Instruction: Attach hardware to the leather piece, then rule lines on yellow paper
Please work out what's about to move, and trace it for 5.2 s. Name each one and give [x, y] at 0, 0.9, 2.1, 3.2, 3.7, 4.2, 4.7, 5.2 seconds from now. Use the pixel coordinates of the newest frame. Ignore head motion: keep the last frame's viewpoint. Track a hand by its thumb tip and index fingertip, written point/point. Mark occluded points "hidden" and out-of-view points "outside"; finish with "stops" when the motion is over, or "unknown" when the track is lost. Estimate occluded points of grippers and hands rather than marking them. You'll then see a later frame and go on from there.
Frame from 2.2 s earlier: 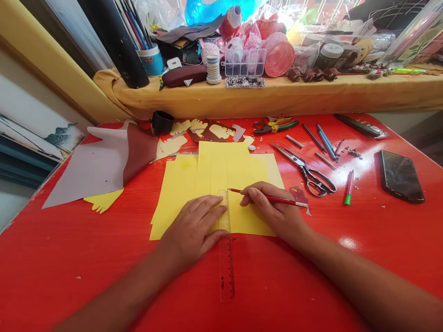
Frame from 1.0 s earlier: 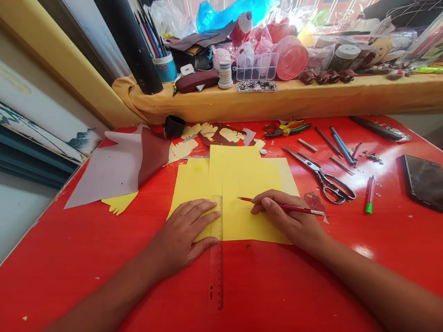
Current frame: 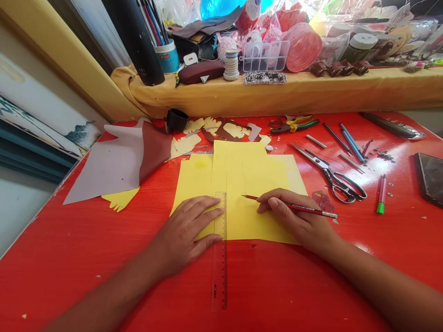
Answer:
red pencil: [290, 206] [289, 205] [269, 198] stops
right hand: [268, 198]/[260, 206] [267, 198]/[260, 206] [250, 188]/[243, 203] [248, 188]/[245, 204] [247, 189]/[244, 205] [246, 189]/[243, 205] [247, 190]/[244, 206] [250, 187]/[245, 202]

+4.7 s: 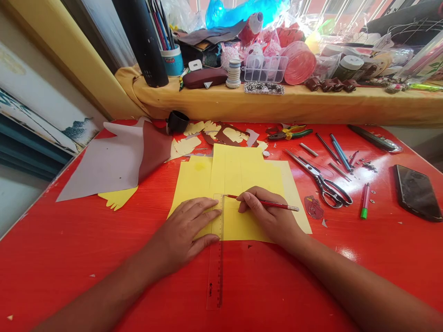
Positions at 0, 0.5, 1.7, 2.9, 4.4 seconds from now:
clear plastic ruler: [216, 250] [216, 249] [256, 203] [258, 200] [258, 197]
red pencil: [262, 202] [265, 201] [295, 182] [298, 183] [299, 184]
left hand: [216, 234]/[222, 213] [217, 234]/[222, 213] [238, 228]/[229, 203] [234, 226]/[233, 204] [234, 228]/[234, 205]
right hand: [245, 193]/[242, 208] [248, 190]/[243, 204] [280, 169]/[265, 184] [285, 171]/[273, 183] [287, 171]/[275, 183]

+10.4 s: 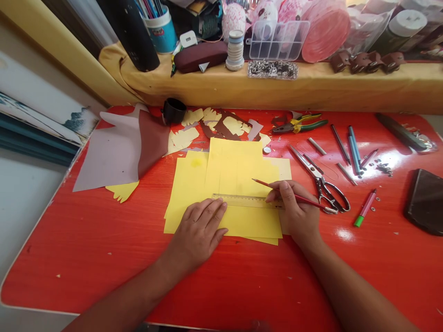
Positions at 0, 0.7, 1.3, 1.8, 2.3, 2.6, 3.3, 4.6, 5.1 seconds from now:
clear plastic ruler: [249, 201] [249, 201] [249, 201] [250, 202] [249, 201] [234, 200] [230, 201] stops
red pencil: [293, 195] [292, 195] [292, 195] [297, 192] [278, 196] [255, 195] [247, 196] stops
right hand: [281, 181]/[269, 188] [282, 182]/[269, 188] [281, 182]/[270, 188] [289, 178]/[275, 184] [265, 183]/[255, 193] [239, 185]/[233, 198] [231, 189]/[230, 202] stops

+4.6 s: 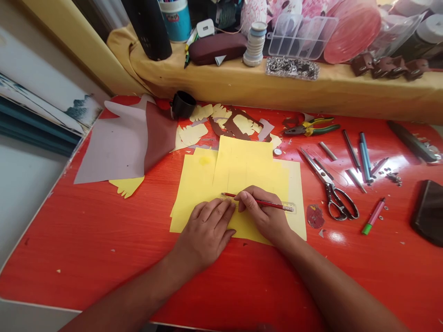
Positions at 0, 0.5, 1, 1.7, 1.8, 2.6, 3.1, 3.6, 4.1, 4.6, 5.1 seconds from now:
clear plastic ruler: [237, 203] [238, 203] [238, 203] [238, 203] [238, 203] [238, 203] [237, 203] [237, 202] [253, 203] [258, 204] [259, 204]
red pencil: [258, 201] [258, 201] [257, 201] [257, 201] [257, 201] [258, 200] [257, 201] [258, 203] [281, 204] [293, 207] [294, 208]
right hand: [241, 193]/[240, 207] [242, 192]/[239, 205] [241, 193]/[240, 206] [242, 192]/[239, 204] [242, 192]/[239, 205] [243, 191]/[240, 205] [241, 193]/[241, 207] [240, 196]/[239, 208] [263, 194]/[258, 207] [276, 196]/[269, 207] [277, 197]/[270, 208]

